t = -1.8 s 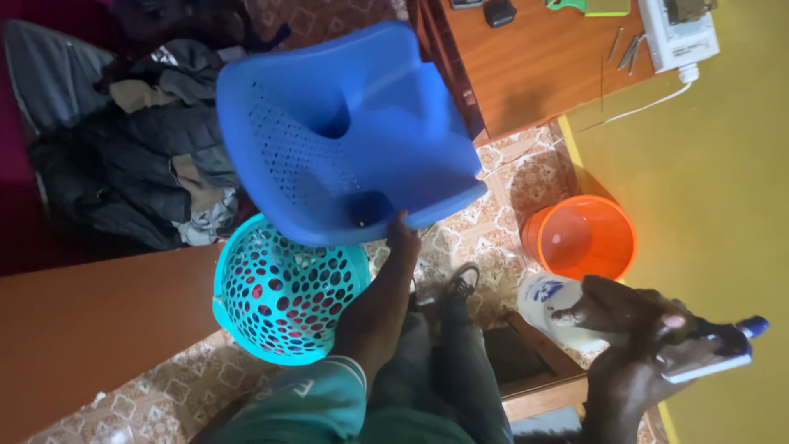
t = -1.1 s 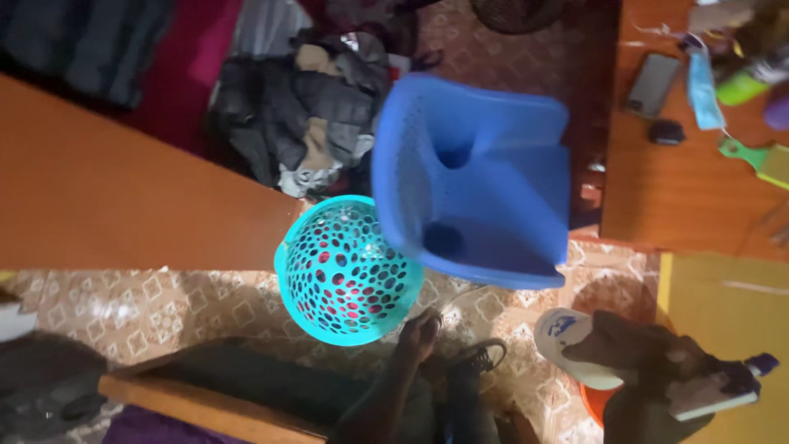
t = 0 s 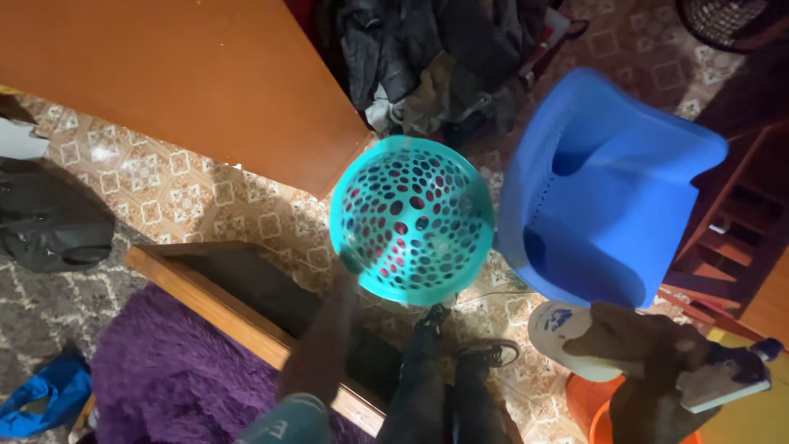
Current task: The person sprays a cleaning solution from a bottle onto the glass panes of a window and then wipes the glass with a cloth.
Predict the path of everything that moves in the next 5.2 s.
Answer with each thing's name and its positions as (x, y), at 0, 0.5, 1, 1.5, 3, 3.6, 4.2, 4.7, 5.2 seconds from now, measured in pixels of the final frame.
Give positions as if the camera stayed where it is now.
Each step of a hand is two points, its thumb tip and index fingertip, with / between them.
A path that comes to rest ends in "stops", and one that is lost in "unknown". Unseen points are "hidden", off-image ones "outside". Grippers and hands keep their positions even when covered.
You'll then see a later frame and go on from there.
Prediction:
blue plastic chair: (604, 197) (604, 197) (604, 197) (552, 161) (428, 224) (432, 216) (468, 238) stops
teal perforated laundry basket: (411, 222) (404, 168) (427, 196) stops
white spray bottle with blue nozzle: (629, 355) (652, 367) (663, 362) (635, 428) outside outside outside outside hidden
beige cloth: (629, 338) (670, 354) (668, 345) (643, 409) outside outside outside outside hidden
left hand: (333, 204)/(336, 207) (298, 156)/(302, 160) (519, 269)/(518, 266) (478, 237)/(482, 226) (411, 286)/(419, 273) (495, 237)/(493, 231) outside outside unknown
right hand: (668, 342)/(643, 343) (715, 362)/(706, 358) (711, 359)/(685, 351) (681, 427)/(693, 430) outside outside outside outside unknown

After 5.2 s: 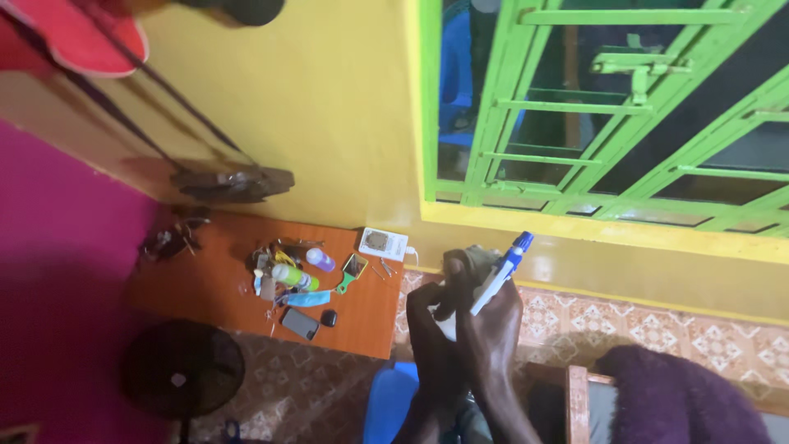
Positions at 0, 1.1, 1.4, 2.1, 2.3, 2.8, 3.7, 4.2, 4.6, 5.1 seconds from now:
blue plastic chair: (401, 407) (401, 407) (401, 407) (401, 407) (401, 407) (401, 407) (454, 397) (470, 368) (475, 337) (475, 337)
white spray bottle with blue nozzle: (475, 302) (602, 200) (556, 235) (526, 255) (507, 255) (476, 238) (472, 275) (469, 279) (467, 272) (444, 232)
beige cloth: (475, 265) (623, 185) (588, 216) (552, 236) (528, 231) (494, 226) (473, 263) (472, 268) (472, 259) (455, 222)
left hand: (467, 300)/(447, 295) (618, 191)/(569, 124) (572, 244)/(568, 194) (552, 251)/(536, 218) (530, 242)/(517, 215) (491, 236)/(470, 208) (478, 267)/(471, 260) (474, 270)/(468, 265) (471, 264)/(464, 259) (451, 229)/(441, 208)
right hand: (454, 263)/(453, 269) (638, 205)/(625, 193) (609, 233)/(607, 226) (569, 256)/(567, 234) (553, 239)/(551, 226) (548, 219)/(536, 229) (494, 356)/(495, 353) (505, 338)/(504, 342) (513, 294)/(507, 297) (510, 208)/(513, 204)

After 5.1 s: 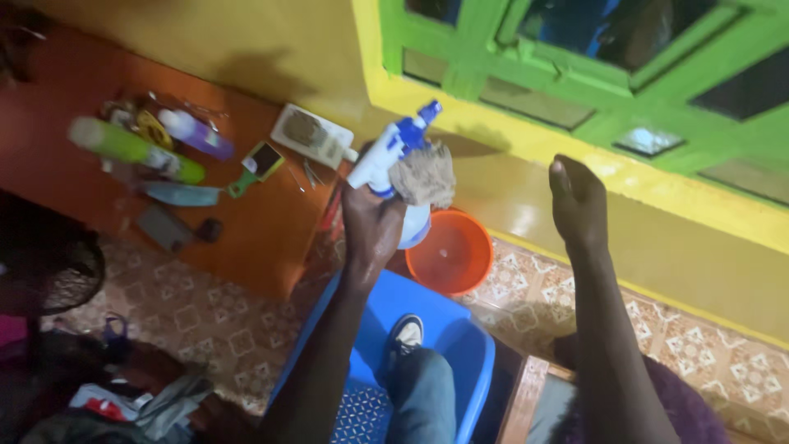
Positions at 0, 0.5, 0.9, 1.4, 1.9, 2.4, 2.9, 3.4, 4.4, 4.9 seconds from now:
white spray bottle with blue nozzle: (394, 191) (366, 166) (459, 162) hidden hidden hidden hidden hidden hidden hidden
beige cloth: (424, 174) (403, 152) (522, 137) hidden hidden hidden hidden hidden hidden hidden
left hand: (413, 186)/(402, 133) (398, 156)/(402, 94) (505, 138)/(511, 32) unknown
right hand: (555, 163)/(562, 153) (540, 201)/(561, 191) (574, 186)/(659, 55) unknown

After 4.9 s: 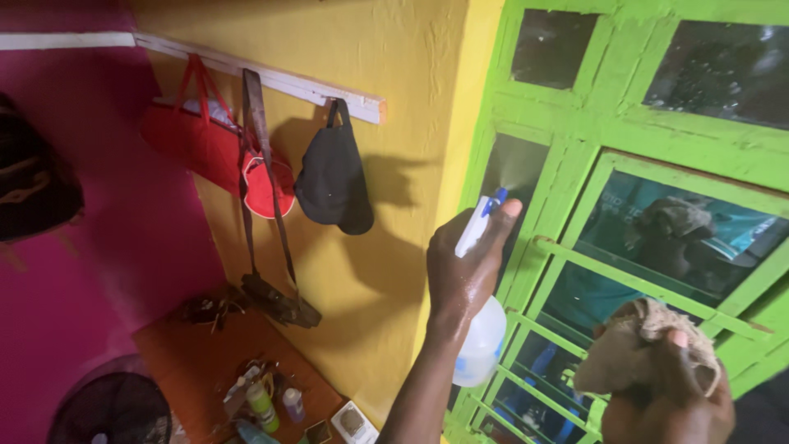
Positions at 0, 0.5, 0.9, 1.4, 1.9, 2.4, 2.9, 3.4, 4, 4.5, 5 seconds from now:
white spray bottle with blue nozzle: (478, 302) (447, 294) (472, 317) (569, 340) (591, 312) (593, 278) (603, 277) (610, 286) (633, 305) (647, 312) (670, 318)
beige cloth: (644, 348) (634, 351) (636, 360) (759, 431) outside (755, 438) outside outside (783, 440) outside outside
left hand: (512, 202)/(500, 236) (459, 205)/(456, 213) (507, 233)/(495, 263) (625, 241)/(611, 259) (653, 224)/(633, 230) (655, 185)/(633, 199) (651, 182)/(637, 198) (673, 191)/(654, 211) (721, 218)/(697, 232) (750, 223)/(716, 240) (782, 228)/(740, 255)
right hand: (672, 338)/(665, 322) (667, 344)/(659, 332) (671, 347)/(666, 332) outside/(787, 404) outside outside outside outside outside outside outside

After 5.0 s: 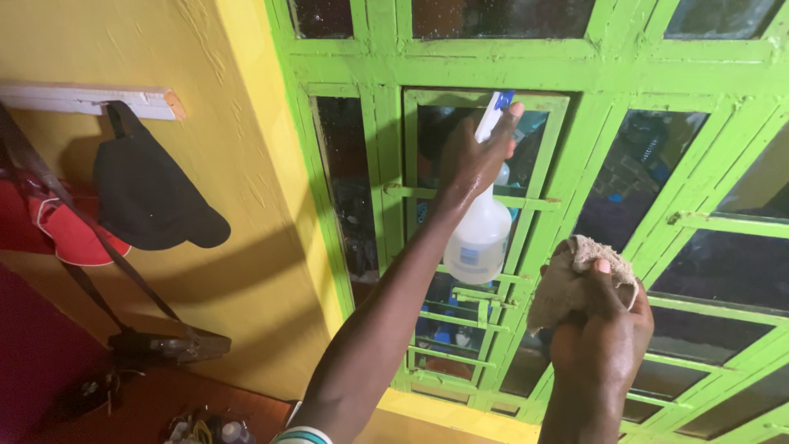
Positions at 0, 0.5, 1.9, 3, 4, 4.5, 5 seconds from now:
white spray bottle with blue nozzle: (482, 207) (496, 200) (502, 208) (459, 211) (402, 207) (383, 214) (388, 216)
beige cloth: (579, 281) (597, 281) (605, 290) (559, 273) (518, 264) (503, 263) (515, 269)
left hand: (521, 106)/(512, 138) (542, 105)/(532, 124) (553, 108)/(538, 137) (498, 107)/(484, 143) (417, 108)/(409, 129) (396, 114)/(388, 136) (400, 112)/(396, 136)
right hand: (601, 265)/(596, 255) (624, 263)/(621, 252) (630, 272)/(625, 261) (577, 254)/(570, 246) (535, 247)/(532, 234) (519, 246)/(514, 235) (528, 252)/(522, 239)

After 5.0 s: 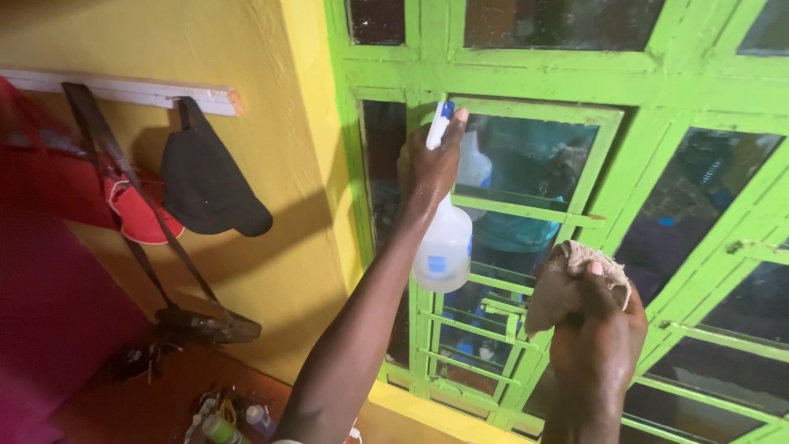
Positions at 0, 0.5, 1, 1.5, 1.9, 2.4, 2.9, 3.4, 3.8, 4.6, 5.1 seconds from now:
white spray bottle with blue nozzle: (443, 215) (502, 213) (573, 229) (579, 252) (570, 308) (569, 311) (535, 312) (462, 293) (441, 280) (450, 253) (446, 224)
beige cloth: (576, 284) (629, 296) (664, 296) (659, 302) (654, 313) (653, 319) (630, 317) (589, 305) (570, 295) (566, 289) (560, 286)
left hand: (468, 111)/(459, 135) (558, 116)/(539, 141) (645, 144)/(628, 156) (643, 172)/(629, 177) (627, 233)/(615, 239) (615, 240)/(602, 251) (574, 238)/(563, 251) (477, 221)/(473, 231) (465, 206)/(454, 218) (470, 174)/(459, 185) (468, 140)/(458, 151)
right hand: (593, 267)/(587, 253) (651, 280)/(645, 268) (690, 279)/(684, 270) (682, 286)/(679, 279) (676, 295)/(672, 288) (682, 305)/(677, 299) (652, 303)/(647, 294) (606, 292)/(603, 283) (586, 276)/(584, 267) (582, 274)/(580, 263) (580, 270)/(575, 258)

